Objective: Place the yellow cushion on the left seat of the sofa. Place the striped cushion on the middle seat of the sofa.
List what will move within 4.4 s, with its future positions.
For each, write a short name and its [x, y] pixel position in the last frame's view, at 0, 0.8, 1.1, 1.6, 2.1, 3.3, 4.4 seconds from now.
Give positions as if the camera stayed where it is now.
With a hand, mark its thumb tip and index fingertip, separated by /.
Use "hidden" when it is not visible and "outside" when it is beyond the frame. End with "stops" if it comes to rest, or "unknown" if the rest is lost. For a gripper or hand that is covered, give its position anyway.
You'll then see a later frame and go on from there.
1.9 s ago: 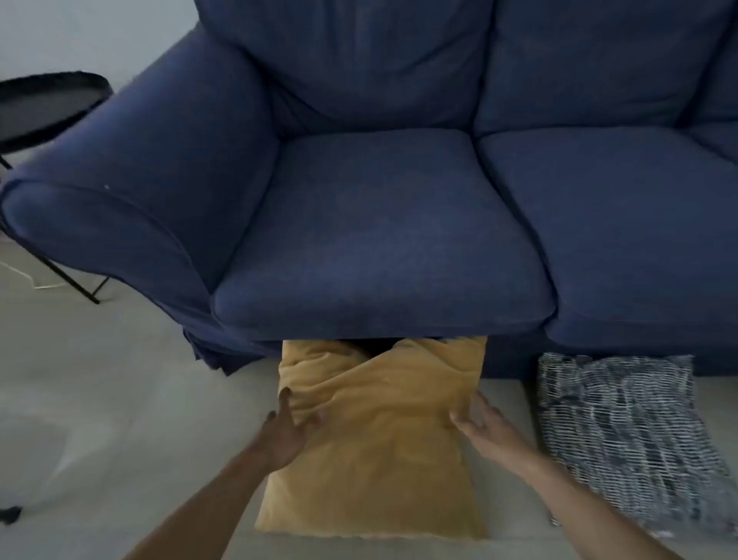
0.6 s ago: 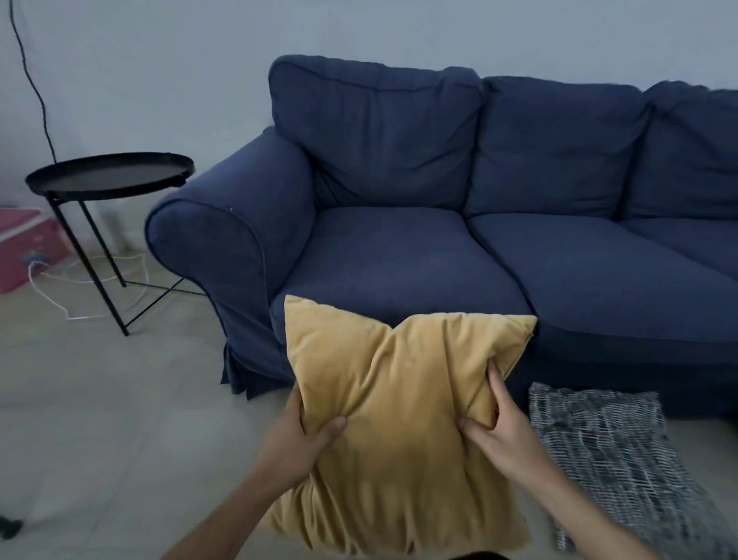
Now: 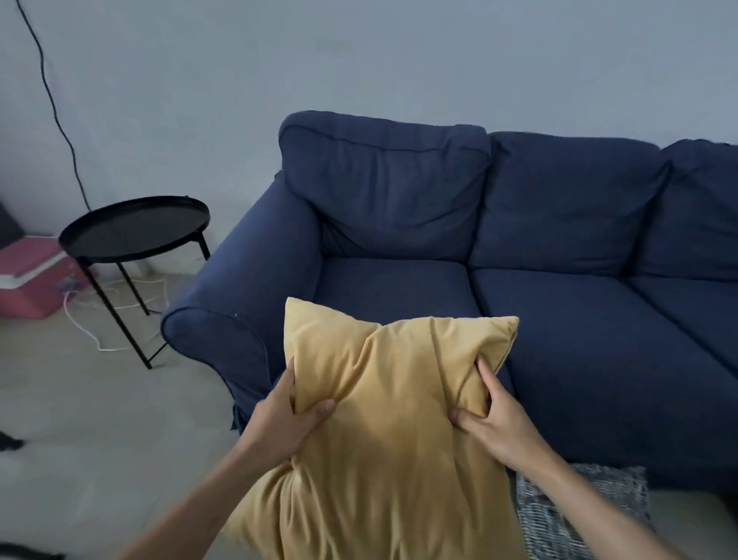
yellow cushion: [390, 430] [409, 222] [399, 208] [391, 237] [378, 237] stops
black and white striped cushion: [582, 514] [582, 514] [582, 514] [582, 514] [582, 514] [582, 514] [598, 543]
left hand: [337, 398]/[303, 352] [369, 172]/[333, 147] [366, 172]/[339, 149] [351, 212]/[332, 192] [365, 206]/[349, 185] [652, 426]/[630, 406] [586, 558]/[539, 488]
right hand: [446, 409]/[479, 349] [469, 196]/[490, 154] [445, 188]/[464, 151] [432, 216]/[450, 184] [455, 205]/[472, 191] outside/[735, 416] [648, 558]/[637, 509]

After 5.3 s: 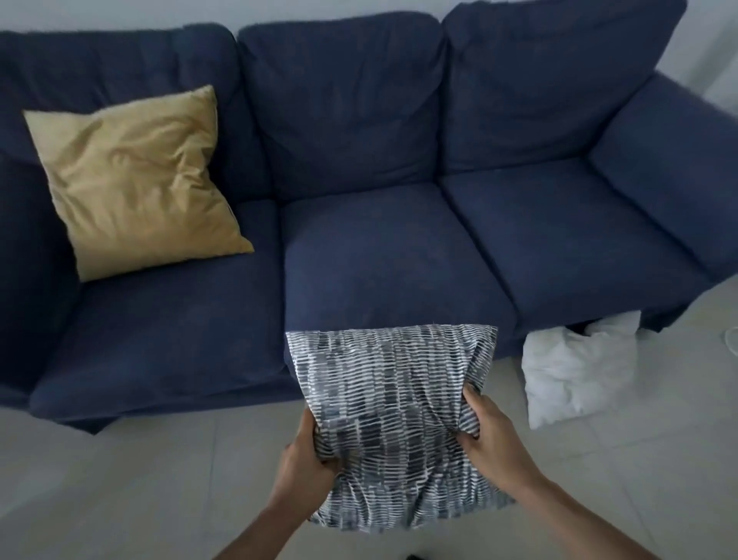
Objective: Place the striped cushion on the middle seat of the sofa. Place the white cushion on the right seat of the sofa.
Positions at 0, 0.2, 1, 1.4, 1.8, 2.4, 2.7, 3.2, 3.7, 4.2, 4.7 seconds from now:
black and white striped cushion: [394, 425] [394, 348] [364, 162] [356, 171] [355, 161] stops
white cushion: [579, 369] [579, 369] [579, 369] [579, 369] [579, 369] [579, 369] [579, 369] [579, 369] [577, 360] [610, 379] [704, 298]
left hand: [343, 466]/[332, 399] [341, 373]/[319, 300] [328, 162]/[300, 124] [323, 169]/[298, 135] [345, 164]/[329, 135] [573, 212]/[532, 189] [637, 298]/[600, 269] [581, 369]/[555, 333] [567, 374]/[542, 333] [594, 389]/[580, 340] [681, 320]/[658, 252]
right hand: [455, 432]/[451, 384] [461, 348]/[465, 298] [407, 150]/[408, 116] [399, 151]/[395, 117] [436, 150]/[433, 118] [642, 210]/[638, 184] [685, 289]/[681, 261] [634, 354]/[637, 324] [606, 359]/[615, 326] [646, 384]/[650, 347] outside

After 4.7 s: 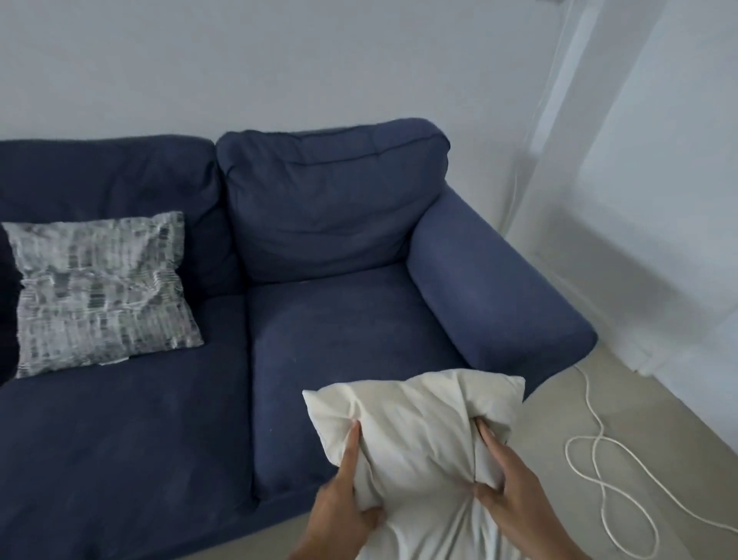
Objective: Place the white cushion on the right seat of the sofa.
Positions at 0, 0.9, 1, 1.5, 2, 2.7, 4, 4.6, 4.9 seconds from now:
white cushion: [421, 473] [340, 240] [339, 251] [332, 269] [335, 268] [336, 275] [334, 269] stops
left hand: [381, 514]/[355, 421] [310, 246]/[281, 188] [311, 252]/[285, 200] [308, 264]/[275, 233] [279, 214]/[284, 243] [285, 231]/[280, 257] [261, 196]/[254, 205] [285, 212]/[264, 202] [304, 248]/[284, 239]
right hand: [476, 492]/[475, 419] [377, 229]/[380, 188] [374, 237]/[375, 200] [359, 249]/[376, 220] [370, 204]/[377, 219] [379, 223]/[384, 238] [385, 186]/[394, 193] [368, 209]/[381, 192] [358, 242]/[369, 223]

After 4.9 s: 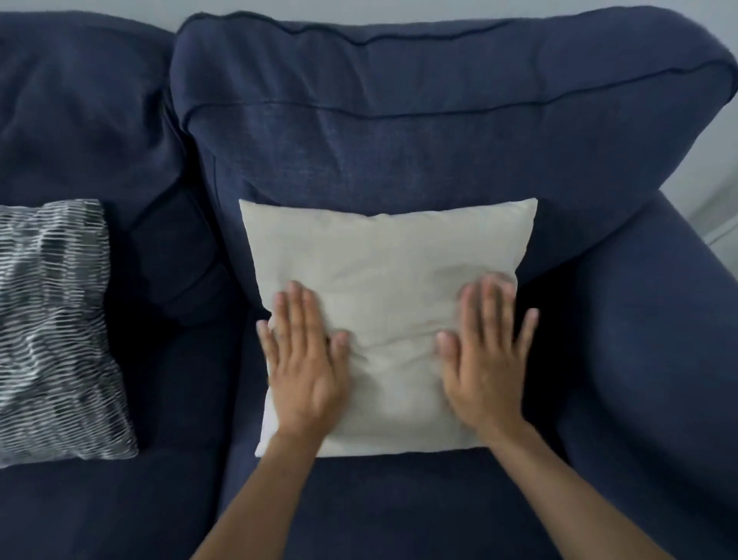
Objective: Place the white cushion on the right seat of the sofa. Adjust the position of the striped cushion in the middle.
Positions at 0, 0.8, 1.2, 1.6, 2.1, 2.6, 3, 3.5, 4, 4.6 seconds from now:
black and white striped cushion: [48, 333] [48, 333] [48, 333] [48, 333] [26, 351] [16, 310] [5, 313] stops
left hand: [335, 332]/[301, 296] [287, 281]/[252, 248] [186, 287]/[175, 246] outside outside outside outside outside outside outside
right hand: [448, 330]/[479, 288] [508, 277]/[521, 252] [367, 301]/[368, 277] [37, 278]/[124, 276] [44, 233]/[65, 249] [45, 194]/[72, 209] outside outside/[29, 188] [43, 306]/[86, 259] [81, 336]/[148, 295]

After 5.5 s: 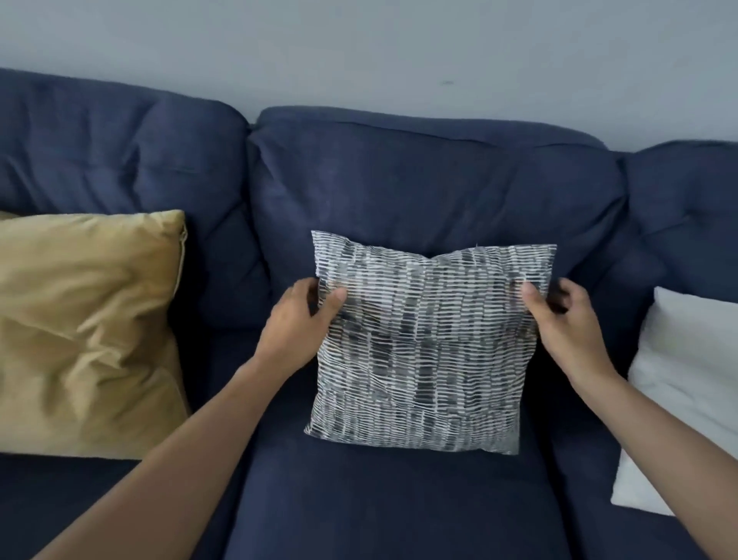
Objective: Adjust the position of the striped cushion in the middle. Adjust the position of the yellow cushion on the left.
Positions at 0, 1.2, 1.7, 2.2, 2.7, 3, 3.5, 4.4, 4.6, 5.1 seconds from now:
yellow cushion: [75, 335] [75, 335] [75, 335] [71, 332] [60, 324] [25, 319] [25, 319] [25, 319] [25, 319] outside
left hand: [344, 286]/[322, 289] [89, 396]/[46, 339] outside outside outside outside outside outside outside outside
right hand: [526, 283]/[550, 277] [325, 335]/[360, 289] [87, 270]/[169, 265] [86, 228]/[137, 238] [125, 218]/[183, 218] outside outside/[16, 240] [13, 397]/[17, 346] [84, 371]/[123, 330] [107, 277]/[135, 280]

